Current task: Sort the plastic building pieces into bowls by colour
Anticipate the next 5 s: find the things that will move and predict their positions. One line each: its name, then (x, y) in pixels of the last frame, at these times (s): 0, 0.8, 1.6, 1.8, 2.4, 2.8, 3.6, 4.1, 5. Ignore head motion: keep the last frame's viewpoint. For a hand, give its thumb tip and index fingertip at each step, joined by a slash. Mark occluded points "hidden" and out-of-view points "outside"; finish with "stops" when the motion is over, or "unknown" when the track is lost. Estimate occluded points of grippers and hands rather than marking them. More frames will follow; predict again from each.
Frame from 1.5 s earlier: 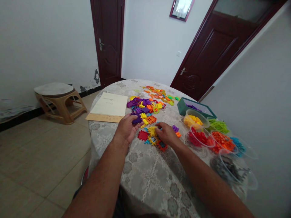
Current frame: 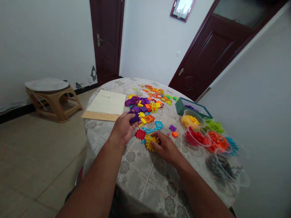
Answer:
purple square tiles: (134, 119) (133, 116) (128, 115) (127, 115) (122, 114) (124, 113) (126, 114) (124, 112) (127, 114)
yellow square tile: (151, 141) (195, 114) hidden hidden hidden hidden hidden hidden hidden
yellow toothed lattice piece: (150, 145) (193, 116) hidden hidden hidden hidden hidden hidden hidden
small yellow blocks: (142, 117) (142, 117) (142, 117) (142, 117) (140, 116) (137, 116) (139, 122) (176, 111) (189, 115)
left hand: (135, 116)/(134, 113) (134, 115)/(134, 111) (128, 113)/(128, 109) (127, 112)/(126, 109) (122, 111)/(121, 108) (123, 111)/(122, 108) (126, 111)/(124, 108) (125, 111)/(124, 108) (128, 112)/(128, 109)
right hand: (153, 143)/(150, 138) (195, 114)/(195, 110) (175, 112)/(173, 111) (153, 118)/(151, 117) (144, 119)/(144, 117) (136, 117)/(138, 114) (138, 125)/(137, 119) (175, 113)/(175, 108) (195, 116)/(190, 113)

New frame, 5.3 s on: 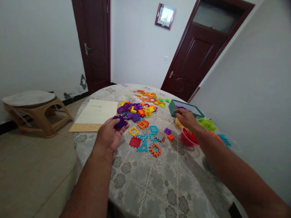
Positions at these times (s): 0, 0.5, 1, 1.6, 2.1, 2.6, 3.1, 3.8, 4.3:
purple square tiles: (120, 123) (119, 123) (116, 122) (127, 122) (149, 133) (174, 123) (186, 107) hidden hidden
yellow square frame: (134, 131) (130, 131) (158, 120) (183, 115) hidden hidden hidden hidden hidden
small purple block: (168, 131) (168, 131) (168, 131) (168, 131) (168, 131) (168, 131) (168, 131) (166, 131) (161, 131)
left hand: (120, 121)/(119, 118) (120, 124)/(119, 118) (120, 124)/(117, 116) (126, 121)/(127, 118) (148, 126)/(150, 126) (144, 125)/(141, 124) (136, 128)/(133, 125) (134, 149)/(137, 139) (136, 146)/(137, 137)
right hand: (177, 115)/(173, 113) (130, 134)/(133, 130) (157, 122)/(158, 117) (184, 115)/(183, 112) (148, 138)/(149, 135) (175, 128)/(177, 129) (188, 103)/(189, 102) (167, 133)/(167, 130) (162, 132)/(159, 131)

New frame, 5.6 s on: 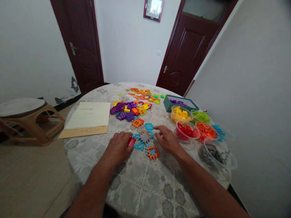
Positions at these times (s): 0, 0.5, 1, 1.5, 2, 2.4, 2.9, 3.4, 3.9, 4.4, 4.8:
grey square tile: (145, 137) (146, 136) (158, 131) (225, 140) hidden hidden hidden hidden hidden hidden hidden
red square tile: (131, 141) (132, 142) (130, 140) (131, 141) (131, 141) (132, 141) (137, 140) (151, 146) (151, 147) (131, 137) (125, 136)
orange square frame: (153, 153) (153, 153) (153, 153) (153, 153) (153, 153) (152, 155) (155, 147) (156, 147) (155, 148) (134, 140) (126, 140)
left hand: (130, 146)/(133, 137) (132, 145)/(134, 136) (132, 145)/(132, 133) (131, 146)/(132, 132) (131, 145)/(133, 131) (132, 146)/(135, 131) (138, 147)/(139, 131) (152, 153)/(155, 137) (151, 150)/(152, 137) (137, 136)/(135, 134) (129, 133)/(128, 133)
right hand: (157, 134)/(152, 129) (146, 141)/(147, 133) (159, 133)/(157, 126) (225, 144)/(225, 135) (179, 152)/(175, 146) (155, 153)/(152, 149) (158, 146)/(158, 145) (156, 146)/(156, 144) (155, 148)/(154, 144) (149, 139)/(148, 133) (148, 139)/(146, 132)

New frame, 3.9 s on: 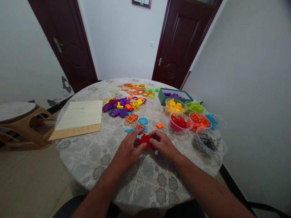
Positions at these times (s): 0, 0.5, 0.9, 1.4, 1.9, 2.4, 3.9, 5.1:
red square tile: (145, 141) (124, 133) (117, 133) (116, 132) (111, 132) (116, 134) (117, 131) (123, 133)
orange square frame: (148, 142) (126, 136) (118, 136) hidden hidden hidden hidden hidden
orange lattice square: (140, 128) (139, 128) (141, 127) (123, 135) (118, 133) (120, 133) (121, 129) (126, 131)
orange square tile: (132, 119) (132, 119) (132, 119) (132, 119) (134, 124) (135, 123) (132, 122) (118, 123)
left hand: (144, 144)/(145, 132) (129, 132)/(127, 130) (121, 129)/(120, 129) (121, 135)/(120, 129) (117, 131)/(115, 128) (116, 129)/(119, 127) (119, 130)/(118, 126) (122, 131)/(123, 129)
right hand: (148, 141)/(147, 138) (143, 133)/(142, 127) (142, 133)/(140, 126) (130, 124)/(128, 117) (133, 127)/(131, 123) (133, 129)/(131, 121) (136, 121)/(136, 121) (127, 130)/(130, 128)

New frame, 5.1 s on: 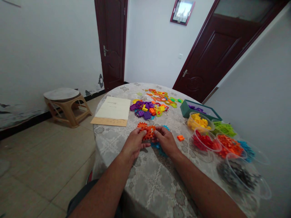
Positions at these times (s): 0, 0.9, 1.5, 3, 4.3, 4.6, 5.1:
red square tile: (148, 133) (149, 130) (154, 133) (153, 137) (166, 127) (208, 125) (207, 131)
orange lattice square: (150, 133) (151, 130) (155, 129) (151, 138) hidden hidden hidden
orange square tile: (143, 127) (143, 127) (143, 127) (147, 132) hidden hidden hidden
left hand: (148, 131)/(149, 129) (151, 128)/(150, 129) (151, 129)/(151, 129) (145, 133)/(143, 138) (156, 133)/(155, 126) (164, 158)/(166, 147) (161, 161)/(165, 153)
right hand: (153, 131)/(154, 130) (148, 136)/(150, 130) (152, 133)/(152, 129) (153, 137)/(152, 135) (165, 128)/(163, 122) (207, 126)/(204, 119) (211, 130)/(207, 125)

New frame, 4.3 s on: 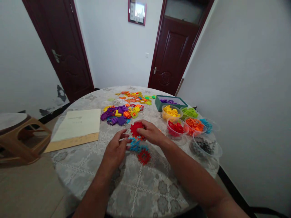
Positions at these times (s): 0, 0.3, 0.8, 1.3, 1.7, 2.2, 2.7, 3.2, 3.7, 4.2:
red square tile: (138, 129) (173, 116) (177, 120) (177, 117) (174, 124) stops
orange square frame: (144, 157) (144, 157) (145, 157) (145, 155) (145, 155) (147, 147) (184, 122) hidden hidden hidden
small orange block: (157, 132) (157, 132) (157, 132) (157, 132) (157, 132) (157, 132) (157, 132) (157, 132) (157, 137) (188, 116)
left hand: (129, 138)/(129, 131) (142, 160)/(144, 148) (142, 164)/(145, 153) (142, 161)/(144, 152) (143, 160)/(143, 152) (147, 153)/(145, 133) (128, 143)/(128, 134) (129, 150)/(132, 139) stops
right hand: (138, 131)/(135, 125) (174, 117)/(171, 111) (180, 118)/(177, 115) (181, 117)/(176, 115) (182, 117)/(178, 115) (150, 147)/(148, 144) (185, 121)/(183, 120) (161, 135)/(154, 130) (157, 140)/(156, 135) (190, 118)/(187, 116)

